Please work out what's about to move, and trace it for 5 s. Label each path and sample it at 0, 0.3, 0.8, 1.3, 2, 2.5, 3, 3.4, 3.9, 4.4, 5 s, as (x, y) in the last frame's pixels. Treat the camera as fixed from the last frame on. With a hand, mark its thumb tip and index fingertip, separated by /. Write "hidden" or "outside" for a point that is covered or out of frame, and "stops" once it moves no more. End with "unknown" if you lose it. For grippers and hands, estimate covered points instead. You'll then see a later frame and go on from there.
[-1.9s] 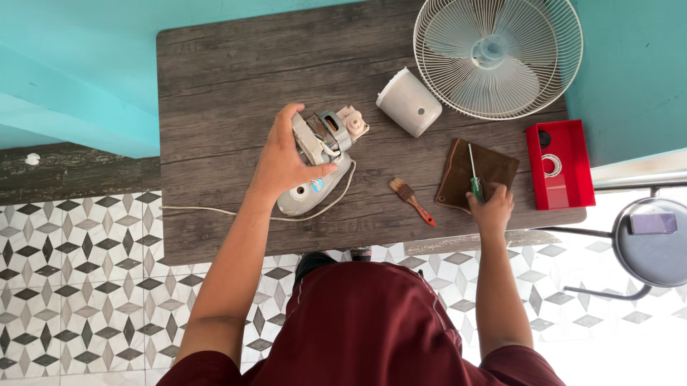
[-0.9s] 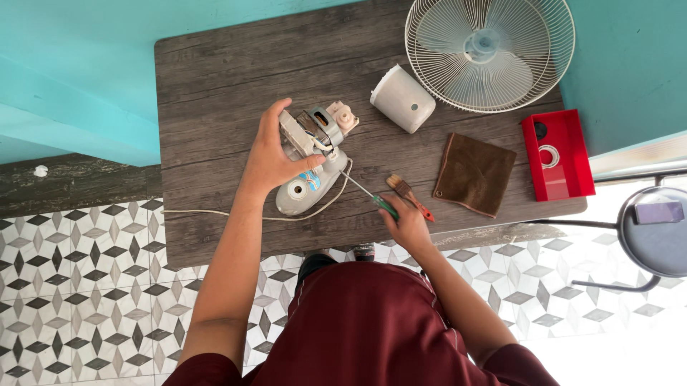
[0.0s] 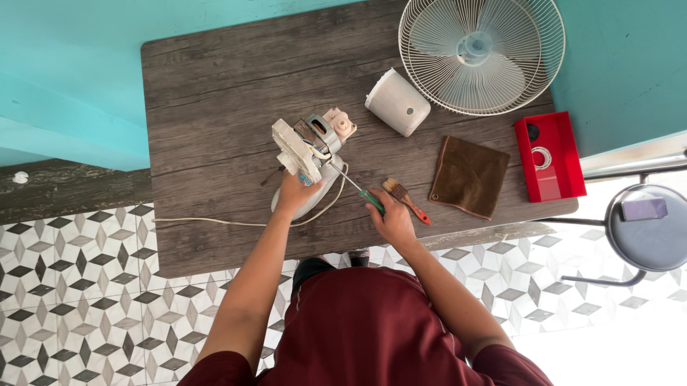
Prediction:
green-handled screwdriver: (361, 191) (360, 189) (359, 190) (359, 187) (359, 184) (356, 186) (359, 184) (362, 197) (418, 202) (499, 177) (495, 165)
left hand: (324, 178)/(314, 155) (341, 180)/(322, 152) (336, 174)/(317, 146) (329, 159)/(314, 142) (328, 157)/(317, 143) (328, 158)/(319, 145) (326, 159)/(320, 144) (325, 159)/(318, 146) (325, 161)/(315, 143) (330, 164)/(312, 142) (319, 178)/(302, 159)
right hand: (368, 205)/(372, 191) (367, 204)/(372, 190) (368, 208)/(369, 189) (361, 198)/(367, 185) (358, 192)/(368, 188) (351, 186)/(354, 198) (351, 186)/(362, 201) (353, 189)/(358, 204) (409, 195)/(413, 208) (485, 183)/(495, 174) (482, 176)/(512, 155)

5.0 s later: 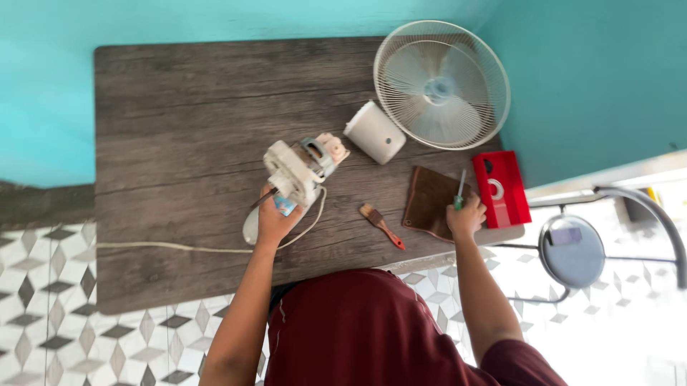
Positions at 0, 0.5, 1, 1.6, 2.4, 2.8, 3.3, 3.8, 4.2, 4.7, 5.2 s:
white fan body with motor, base and cord: (297, 184) (297, 186) (296, 180) (294, 133) (284, 156) (284, 159) (281, 162) (265, 173) stops
small black rubber foot with screw: hidden hidden hidden (251, 221) hidden hidden (202, 229) (234, 247) (254, 239) (316, 255) (357, 255)
left hand: (301, 202)/(284, 182) (268, 242)/(239, 216) (275, 252)/(245, 218) (260, 268)/(255, 237) (252, 227)/(251, 217) (250, 224)/(247, 223) (214, 220)/(212, 221) (228, 235)/(233, 240) (250, 231)/(256, 236) (314, 246)/(318, 253) (289, 244)/(278, 203)
right hand: (450, 204)/(475, 186) (352, 187)/(364, 153) (284, 174)/(289, 153) (270, 140)/(273, 124) (262, 164)/(264, 152) (265, 165)/(276, 150) (261, 161)/(276, 146) (246, 174)/(264, 150) (252, 244)/(242, 229) (320, 256)/(322, 248) (361, 256)/(358, 251)

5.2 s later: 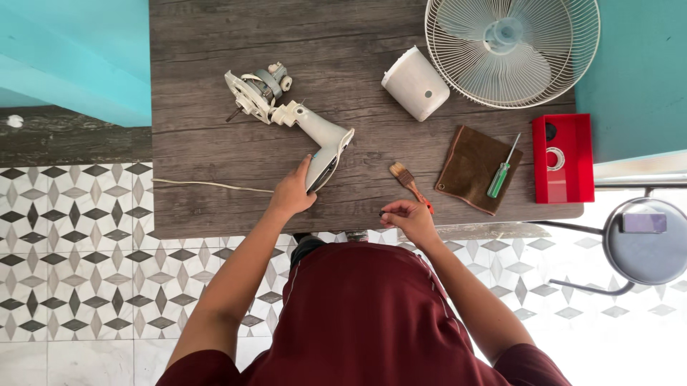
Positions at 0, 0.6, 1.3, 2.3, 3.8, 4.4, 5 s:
white fan body with motor, base and cord: (303, 123) (278, 86) (270, 73) (273, 65) (270, 82) (271, 90) (293, 102)
green-handled screwdriver: (505, 166) (505, 166) (505, 166) (505, 166) (505, 166) (505, 169) (431, 192)
small black rubber foot with screw: (382, 213) (335, 177) (290, 132) (286, 120) (294, 143) (298, 143) (324, 157)
left hand: (316, 195)/(308, 153) (278, 122)/(270, 92) (251, 98)/(259, 85) (273, 124)/(250, 80) (277, 145)/(251, 106) (280, 144)/(256, 116) (308, 160)/(282, 131)
right hand: (385, 214)/(383, 209) (338, 178)/(336, 172) (294, 134)/(289, 128) (288, 129)/(284, 117) (470, 168)/(493, 170) (493, 183)/(503, 184) (441, 218)/(446, 205)

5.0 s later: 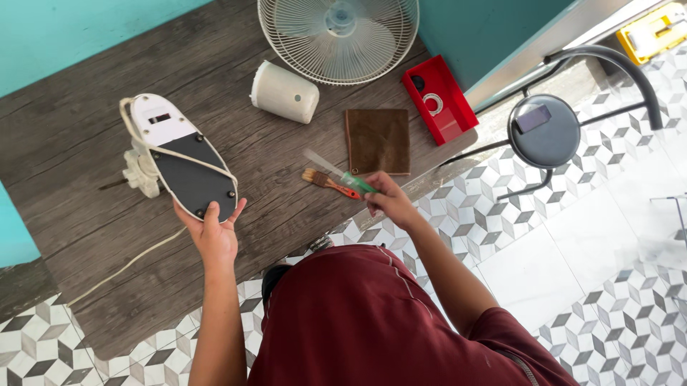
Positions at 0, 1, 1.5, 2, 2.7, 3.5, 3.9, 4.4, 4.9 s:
white fan body with motor, base and cord: (175, 158) (170, 149) (172, 147) (172, 150) (179, 161) (179, 163) (176, 146) (162, 137) (157, 137)
green-handled screwdriver: (347, 177) (278, 180) (275, 180) (282, 175) (274, 192) (271, 182) (265, 169) (264, 159) (251, 167)
small black rubber foot with screw: (231, 194) (236, 181) (236, 183) (235, 184) (241, 197) (240, 197) (240, 180) (237, 170) (230, 173)
left hand: (214, 205)/(175, 189) (225, 189)/(184, 176) (221, 192)/(183, 178) (221, 192)/(182, 180) (229, 208)/(188, 194) (228, 209)/(186, 195) (229, 189)/(188, 179) (229, 178)/(186, 168) (223, 178)/(181, 165)
right hand: (365, 195)/(363, 182) (303, 186)/(295, 170) (300, 183)/(290, 170) (303, 183)/(295, 165) (289, 206)/(279, 182) (296, 194)/(289, 173) (293, 178)/(284, 159) (283, 161)/(277, 144) (270, 170)/(266, 157)

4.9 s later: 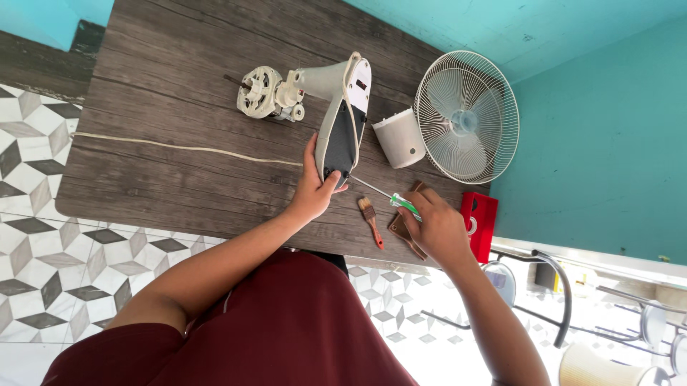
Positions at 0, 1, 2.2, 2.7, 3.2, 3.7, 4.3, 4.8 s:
white fan body with motor, base and cord: (324, 105) (321, 104) (321, 106) (320, 108) (319, 117) (317, 118) (314, 120) (312, 121)
green-handled screwdriver: (394, 198) (386, 196) (382, 198) (376, 200) (368, 213) (365, 213) stops
small black rubber foot with screw: (346, 174) (340, 176) (341, 175) (338, 178) (330, 186) (328, 185) stops
left hand: (338, 173)/(317, 136) (332, 173)/(313, 136) (334, 172)/(313, 134) (330, 177)/(311, 141) (321, 187)/(303, 150) (319, 186)/(302, 150) (314, 186)/(298, 150) (314, 184)/(296, 149)
right hand: (401, 209)/(405, 199) (398, 215)/(397, 188) (396, 213)/(396, 194) (392, 221)/(386, 198) (375, 230)/(378, 213) (371, 228)/(369, 206) (360, 233)/(361, 210) (366, 233)/(363, 206)

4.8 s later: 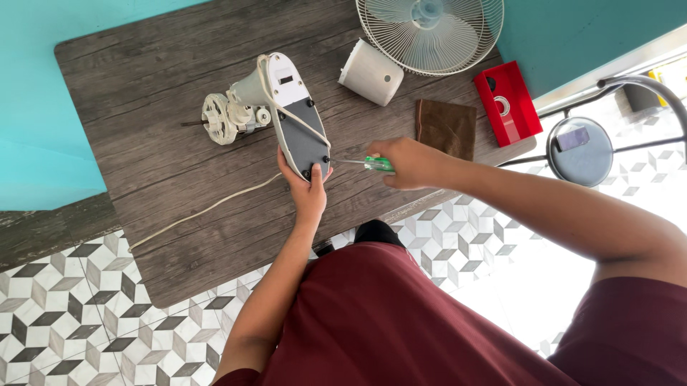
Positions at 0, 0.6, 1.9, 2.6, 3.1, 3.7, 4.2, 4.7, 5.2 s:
white fan body with motor, base and cord: (277, 113) (277, 112) (265, 94) (266, 93) (273, 99) (272, 115) (284, 131) (294, 128) (298, 129)
green-handled screwdriver: (368, 163) (369, 154) (447, 129) stops
left hand: (317, 165)/(282, 146) (317, 163)/(283, 143) (308, 150)/(271, 129) (308, 148)/(268, 123) (308, 154)/(271, 126) (91, 136)/(92, 126) (259, 144)/(262, 152) (212, 140)/(234, 113) (220, 137)/(236, 131)
right hand: (387, 176)/(369, 155) (393, 163)/(365, 146) (440, 135)/(453, 115) (319, 162)/(307, 134) (311, 127)/(333, 97) (279, 153)/(310, 86) (292, 179)/(320, 110) (319, 169)/(338, 116) (336, 150)/(347, 125)

